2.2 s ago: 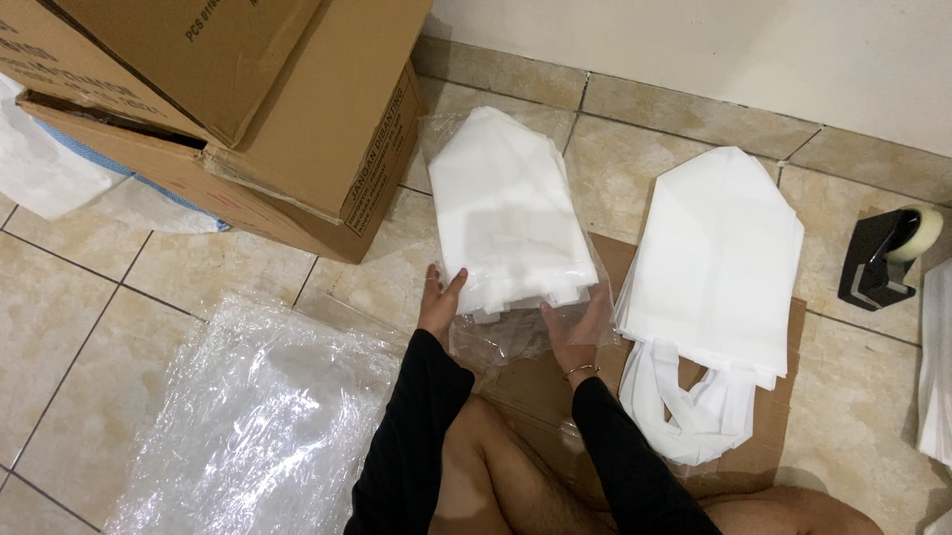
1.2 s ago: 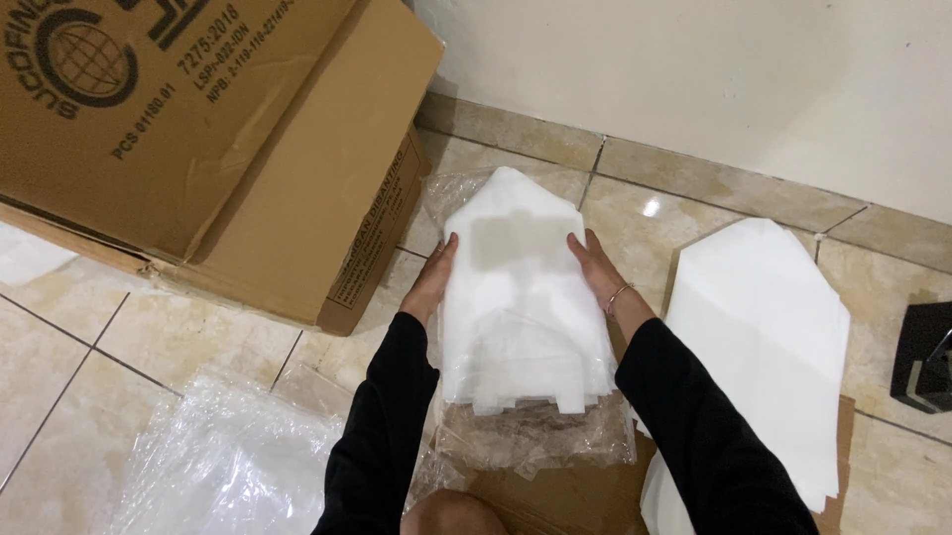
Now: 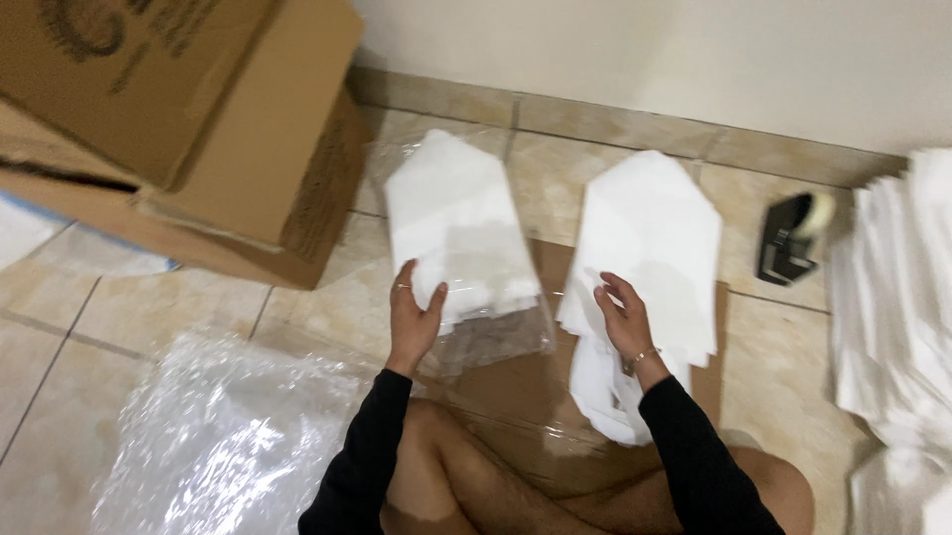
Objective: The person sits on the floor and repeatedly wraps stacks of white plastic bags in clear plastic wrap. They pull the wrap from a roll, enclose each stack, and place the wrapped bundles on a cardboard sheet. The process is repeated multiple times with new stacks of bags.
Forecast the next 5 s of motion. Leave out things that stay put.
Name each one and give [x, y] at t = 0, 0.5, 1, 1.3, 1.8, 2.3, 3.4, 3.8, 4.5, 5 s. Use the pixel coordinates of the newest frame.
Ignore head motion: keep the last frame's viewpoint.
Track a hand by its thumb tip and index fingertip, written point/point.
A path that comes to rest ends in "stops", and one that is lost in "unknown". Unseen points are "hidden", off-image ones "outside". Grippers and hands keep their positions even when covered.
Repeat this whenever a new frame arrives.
white tote bag: [646, 256] [648, 256] [644, 254] [651, 257] [659, 255] [682, 240] [651, 290] [662, 302] [664, 307] [670, 321]
left hand: [445, 286]/[416, 265] [599, 317]/[577, 296] [580, 314]/[574, 302] [595, 317]/[584, 295] [598, 320]/[578, 298] [707, 393]/[695, 325] [613, 354]/[600, 351] [621, 356]/[605, 354] [626, 371]/[605, 361] [641, 385]/[599, 362]
right hand: [598, 291]/[604, 276] [708, 342]/[718, 336] [693, 344]/[699, 335] [702, 347]/[702, 333] [722, 350]/[724, 338] [665, 329]/[656, 310] [672, 378]/[737, 381] [689, 377]/[700, 382] [672, 388]/[693, 387] [691, 397]/[704, 393]

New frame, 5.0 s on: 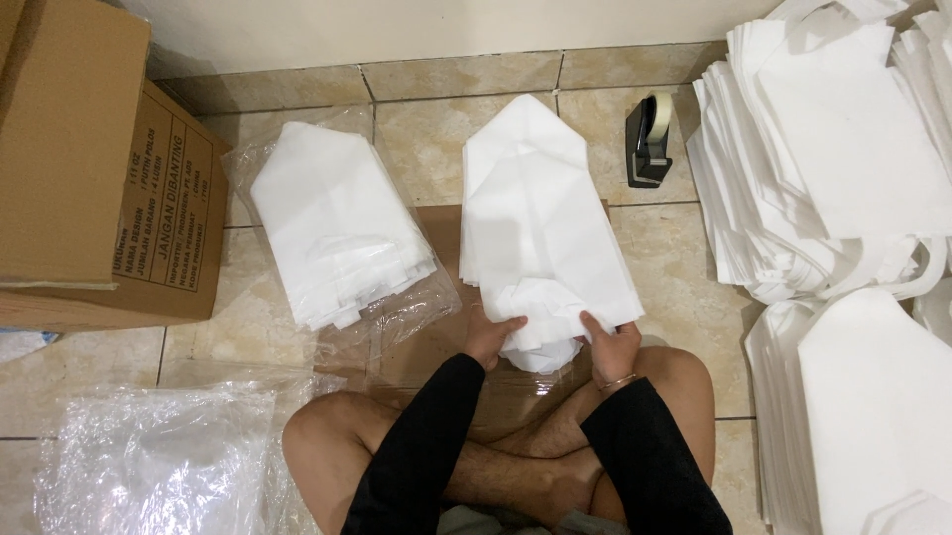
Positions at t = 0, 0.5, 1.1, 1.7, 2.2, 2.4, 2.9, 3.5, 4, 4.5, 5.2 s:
white tote bag: [553, 247] [549, 258] [536, 260] [543, 349] [468, 437] [438, 425] [429, 417] [406, 378] [399, 356] [393, 331] [363, 300]
left hand: [535, 313]/[503, 304] [534, 317]/[504, 295] [521, 322]/[501, 309] [422, 357]/[430, 338] [350, 340]/[353, 294] [323, 332]/[349, 304] [324, 330]/[330, 318] [318, 336]/[330, 321] [298, 341]/[298, 342] [305, 355]/[302, 351] [326, 328]/[325, 327]
right hand: [583, 310]/[596, 303] [591, 310]/[589, 309] [582, 319]/[592, 315] [601, 428]/[597, 401] [544, 493]/[539, 474] [505, 484]/[505, 452] [503, 476]/[505, 449] [474, 431]/[476, 411] [470, 405]/[468, 395] [452, 389]/[449, 381] [413, 345]/[433, 340]

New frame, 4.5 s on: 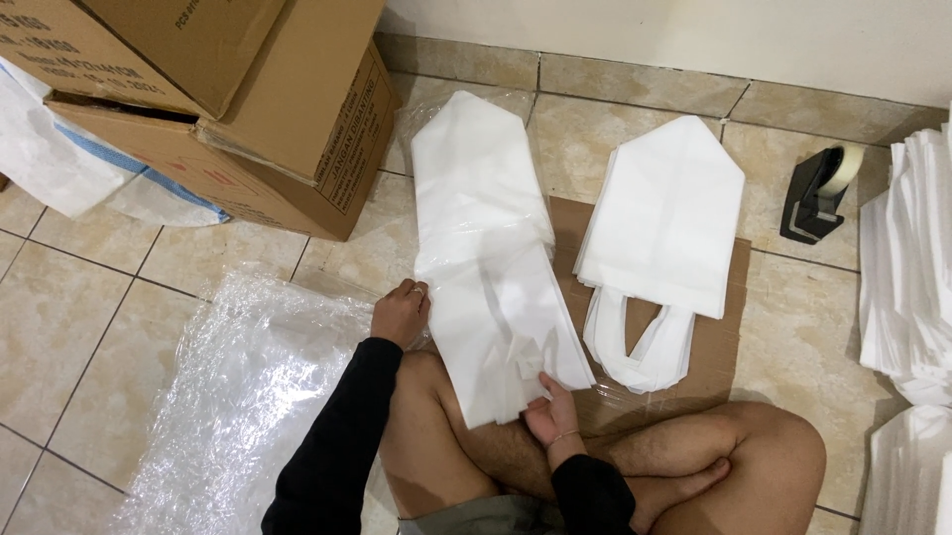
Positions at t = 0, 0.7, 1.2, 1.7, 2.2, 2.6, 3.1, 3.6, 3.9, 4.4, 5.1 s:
white tote bag: [503, 302] [493, 263] [488, 252] [483, 209] [478, 194] [476, 180] [478, 178] [478, 179] [478, 179] hidden hidden
left hand: [425, 295]/[423, 292] [455, 277]/[453, 275] [456, 281]/[455, 280] [455, 286]/[454, 284] [464, 286]/[461, 282] [461, 286]/[463, 285] [462, 285]/[462, 290] [464, 294]/[458, 302] [467, 310]/[467, 308] [606, 313]/[602, 301] [616, 283]/[599, 267]
right hand: [539, 374]/[537, 366] [524, 318]/[541, 320] [482, 317]/[491, 309] [467, 274]/[478, 278] [501, 262]/[493, 274] [496, 241]/[495, 255] [497, 235]/[492, 256] [495, 267]/[497, 273] [531, 295]/[544, 275] [705, 304]/[718, 297] [714, 305]/[725, 303]

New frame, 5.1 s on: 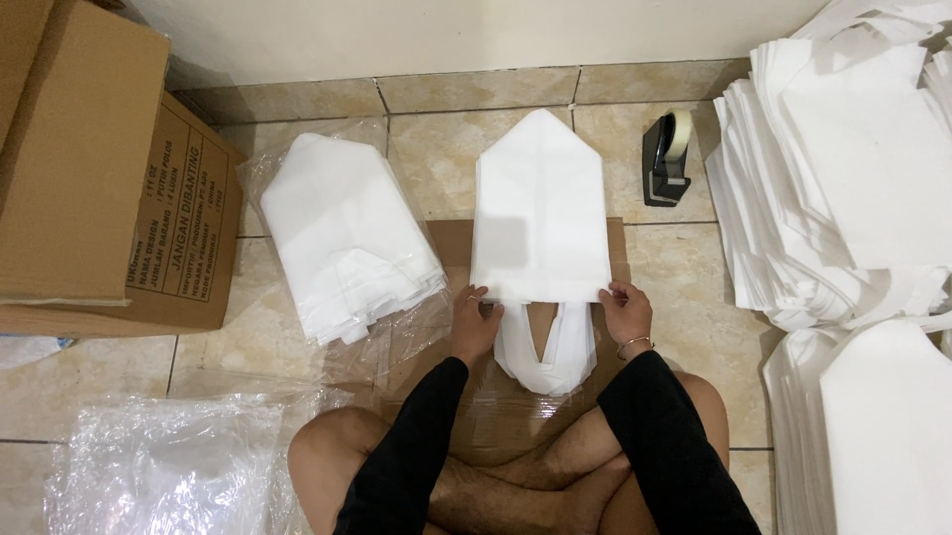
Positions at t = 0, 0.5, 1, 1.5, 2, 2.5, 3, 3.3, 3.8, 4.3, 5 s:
white tote bag: [541, 213] [542, 212] [545, 214] [558, 220] [605, 221] [563, 267] [543, 249] [547, 247] [547, 247] [548, 249] [559, 252]
left hand: [502, 304]/[484, 289] [504, 306]/[491, 291] [499, 302]/[499, 298] [519, 312]/[516, 303] [497, 297]/[503, 289] [520, 314]/[508, 309] [513, 315]/[492, 294] [522, 309]/[499, 298] [526, 320]/[497, 295] [520, 315]/[514, 310] [524, 318]/[523, 309]
right hand: [602, 293]/[612, 286] [599, 292]/[606, 293] [608, 283]/[613, 287] [623, 273]/[631, 262] [538, 318]/[531, 306] [546, 354]/[550, 329] [600, 315]/[638, 304] [599, 313]/[614, 312] [606, 314]/[627, 313] [587, 319]/[597, 314] [583, 327]/[590, 322]

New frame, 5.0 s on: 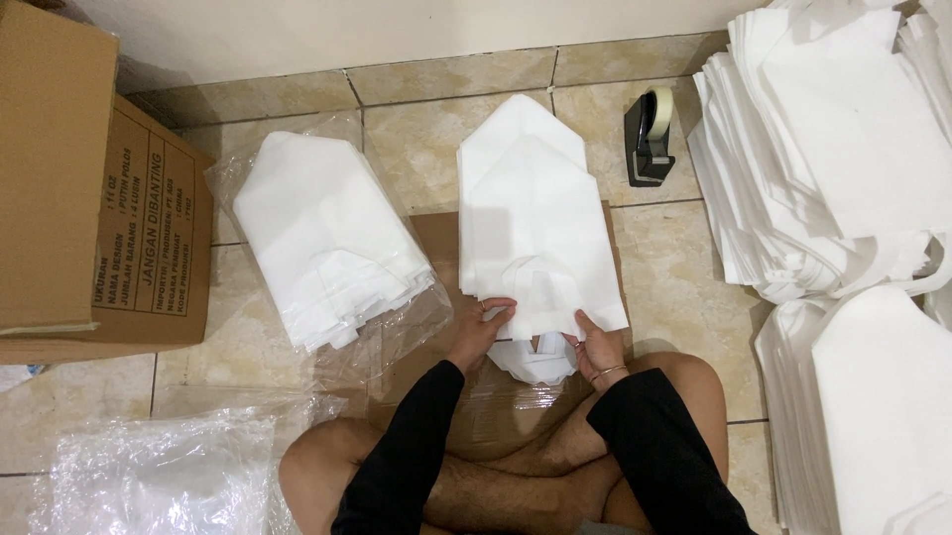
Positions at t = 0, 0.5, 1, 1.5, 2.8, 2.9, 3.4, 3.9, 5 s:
white tote bag: [547, 239] [544, 245] [553, 300] [483, 440] [409, 376] [405, 370] [410, 365] [414, 356] [410, 355]
left hand: [516, 308]/[514, 299] [520, 323]/[517, 311] [462, 359]/[449, 334] [340, 355]/[345, 328] [313, 366]/[324, 343] [312, 367]/[321, 344] [322, 375]/[330, 352] [345, 378]/[310, 344] [355, 350]/[330, 334]
right hand: [576, 313]/[582, 308] [581, 313]/[591, 306] [609, 384]/[613, 360] [561, 503]/[561, 487] [472, 416]/[480, 388] [470, 409]/[474, 385] [468, 402]/[476, 386] [479, 389]/[486, 375] [469, 394]/[477, 381]

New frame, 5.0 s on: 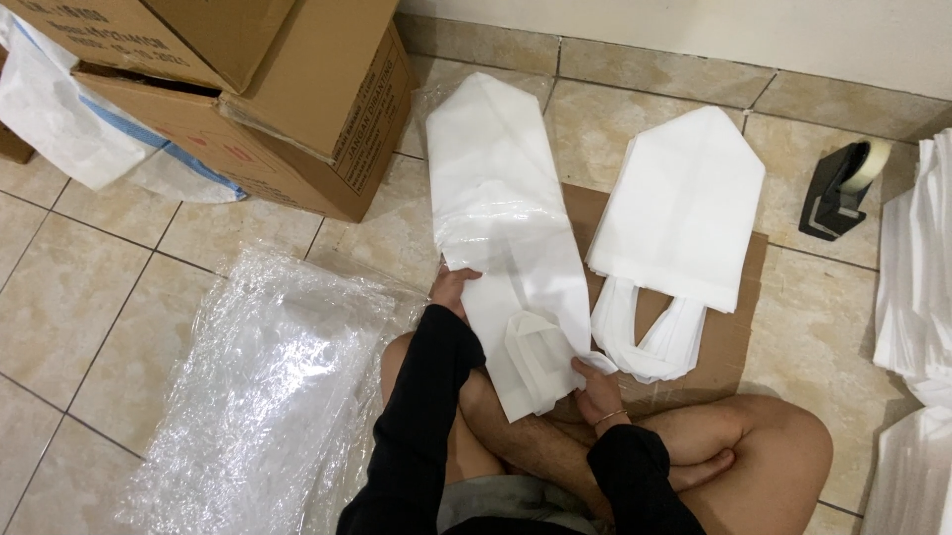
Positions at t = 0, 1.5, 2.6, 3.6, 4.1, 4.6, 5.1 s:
clear plastic sleeve of white bags: [495, 175] [494, 170] [485, 162] [485, 163] [483, 163] [475, 158] [476, 156]
white tote bag: [525, 300] [521, 311] [505, 251] [512, 259] [511, 261] [499, 246] [500, 238]
left hand: [483, 275]/[465, 256] [438, 259]/[451, 227] [459, 272]/[458, 252] [471, 287]/[474, 278] [460, 287]/[465, 266] [473, 258]/[470, 259] [467, 268]/[475, 267]
right hand: [565, 354]/[574, 348] [576, 362]/[584, 348] [542, 307]/[558, 300] [548, 321]/[562, 308] [547, 327]/[564, 311] [533, 305]/[550, 292] [537, 291]/[537, 291]

